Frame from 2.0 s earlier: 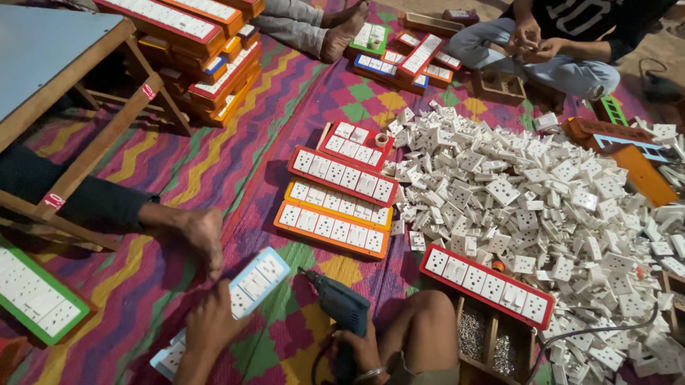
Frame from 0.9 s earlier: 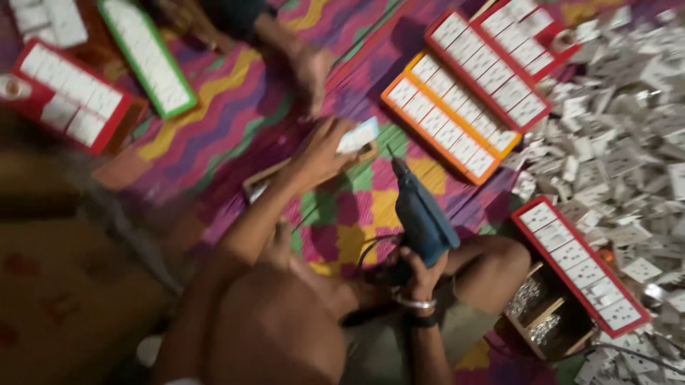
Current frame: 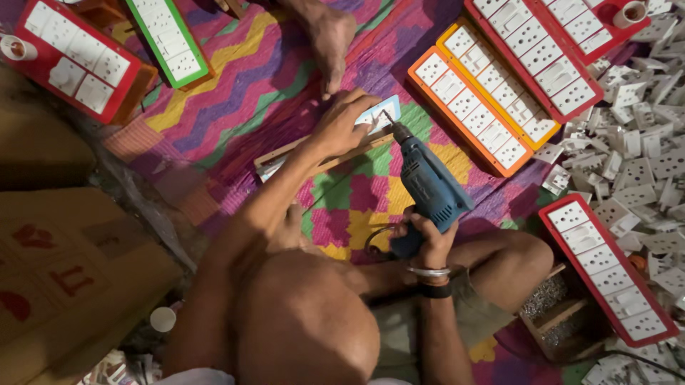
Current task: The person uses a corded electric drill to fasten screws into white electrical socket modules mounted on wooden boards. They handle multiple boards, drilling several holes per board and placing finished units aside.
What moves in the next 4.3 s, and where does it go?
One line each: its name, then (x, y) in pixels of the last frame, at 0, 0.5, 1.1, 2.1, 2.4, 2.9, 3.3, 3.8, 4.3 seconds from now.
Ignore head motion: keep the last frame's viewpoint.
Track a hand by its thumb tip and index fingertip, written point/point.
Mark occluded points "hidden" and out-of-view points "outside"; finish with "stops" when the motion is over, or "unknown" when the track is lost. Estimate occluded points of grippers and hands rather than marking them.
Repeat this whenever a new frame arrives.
blue corded electric drill: (430, 186) (430, 190) (418, 195) (415, 190) (413, 189) (415, 197) (412, 191) (412, 190) (407, 203)
left hand: (369, 126)/(380, 103) (365, 127)/(370, 106) (363, 128)/(361, 111) (359, 127)/(360, 111) (358, 125)/(361, 111) (354, 129)/(360, 106) (354, 131)/(352, 114) (354, 130)/(353, 115) (342, 138)/(344, 119)
right hand: (416, 218)/(418, 201) (418, 222)/(417, 199) (407, 232)/(410, 203) (404, 227)/(408, 205) (399, 224)/(404, 206) (402, 229)/(405, 204) (404, 229)/(404, 205) (402, 229)/(403, 203) (395, 238)/(393, 217)

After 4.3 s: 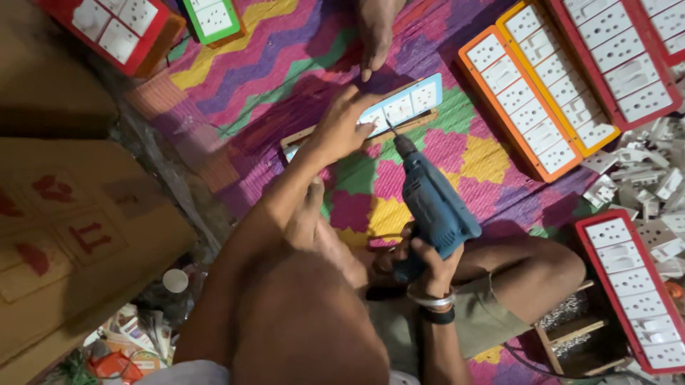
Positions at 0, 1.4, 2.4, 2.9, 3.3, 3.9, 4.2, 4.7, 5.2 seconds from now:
blue corded electric drill: (435, 203) (397, 192) (377, 192) (370, 194) (361, 194) (346, 202) (338, 203) (400, 198) (477, 219)
light blue panel with white sockets and switches: (364, 120) (365, 112) (366, 111) (365, 112) (366, 111) (360, 108) (364, 112) (362, 111) (396, 104)
left hand: (372, 122)/(378, 101) (349, 129)/(347, 112) (333, 139)/(332, 118) (327, 145)/(329, 117) (324, 141)/(319, 123) (307, 148)/(307, 122) (306, 149)/(304, 132) (321, 140)/(315, 113) (405, 107)/(405, 82)
right hand: (416, 238)/(417, 215) (382, 234)/(416, 185) (368, 238)/(398, 184) (358, 237)/(389, 185) (352, 238)/(380, 184) (344, 241)/(364, 188) (339, 240)/(356, 187) (386, 234)/(410, 191) (468, 243)/(460, 223)

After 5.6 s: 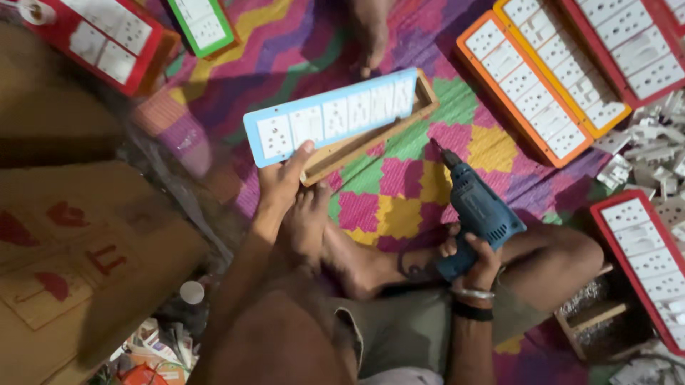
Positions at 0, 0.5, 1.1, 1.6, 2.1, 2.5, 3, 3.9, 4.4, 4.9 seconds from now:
blue corded electric drill: (479, 212) (481, 214) (484, 205) (471, 166) (471, 168) (476, 170) (458, 177) (461, 173) (450, 180) (453, 177)
light blue panel with white sockets and switches: (332, 118) (340, 122) (353, 123) (357, 117) (353, 119) (356, 119) stops
left hand: (308, 145)/(298, 126) (290, 151)/(296, 143) (313, 149)/(303, 129) (394, 105)/(395, 86) (390, 103)/(405, 75) (392, 102)/(409, 75) (393, 103)/(394, 86) (386, 109)/(393, 90) (380, 112)/(384, 92) (382, 112)/(381, 93)
right hand: (471, 240)/(467, 216) (471, 238)/(467, 218) (471, 237)/(473, 208) (456, 202)/(459, 175) (465, 203)/(458, 177) (465, 198)/(463, 174) (447, 210)/(449, 184) (446, 204)/(451, 182) (441, 215)/(445, 189) (442, 214)/(443, 188)

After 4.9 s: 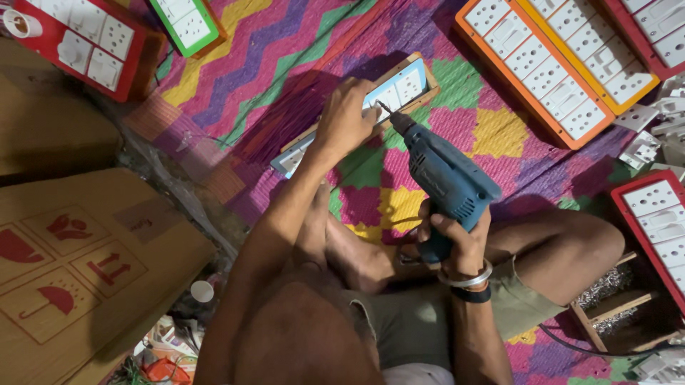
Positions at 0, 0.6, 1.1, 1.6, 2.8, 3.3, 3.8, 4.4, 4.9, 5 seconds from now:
blue corded electric drill: (447, 179) (448, 177) (421, 191) (423, 187) (407, 202) (400, 198) (395, 194) (406, 196) stops
left hand: (375, 108)/(373, 88) (377, 109)/(374, 91) (355, 123)/(353, 106) (355, 122)/(354, 105) (341, 136)/(335, 124) stops
right hand: (436, 218)/(437, 189) (437, 211)/(438, 189) (413, 234)/(423, 195) (415, 224)/(426, 193) (399, 239)/(418, 187) (397, 239)/(421, 181) (410, 243)/(412, 177) (413, 241)/(425, 180) stops

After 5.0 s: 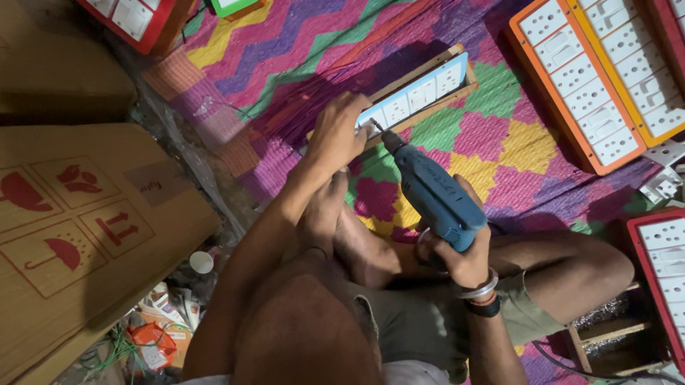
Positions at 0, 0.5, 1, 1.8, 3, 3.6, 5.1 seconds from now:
blue corded electric drill: (437, 197) (466, 198) (481, 198) (429, 202) (426, 198) (479, 203) (502, 184)
right hand: (432, 239)/(460, 179) (447, 234)/(460, 204) (460, 233)/(467, 205) (422, 248)/(451, 192) (427, 242)/(448, 183) (457, 241)/(467, 209) (485, 201)/(488, 201)

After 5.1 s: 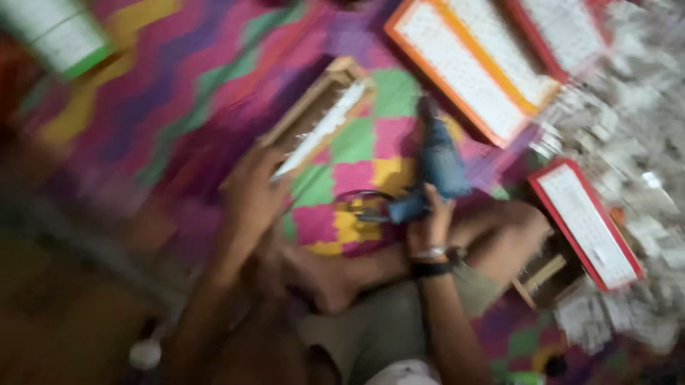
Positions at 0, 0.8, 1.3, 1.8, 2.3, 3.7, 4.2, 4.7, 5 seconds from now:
blue corded electric drill: (437, 166) (437, 152) (437, 152) (437, 152) (437, 152) (431, 154) (426, 156) (353, 222) (352, 224)
light blue panel with white sockets and switches: (305, 144) (309, 137) (308, 149) (306, 144) (311, 144) (282, 142) (281, 138) (285, 127) (284, 132)
left hand: (289, 172)/(283, 156) (296, 173)/(288, 153) (297, 188)/(289, 171) (302, 170)/(287, 158) (298, 176)/(298, 158) (252, 175)/(249, 162) (259, 179)/(249, 162) stops
right hand: (428, 187)/(430, 184) (409, 194)/(414, 171) (328, 149)/(334, 155) (326, 156)/(331, 159) (324, 155)/(329, 160) (420, 176)/(463, 154) (405, 192)/(417, 164) (360, 269)/(355, 250) (359, 271)/(353, 248)

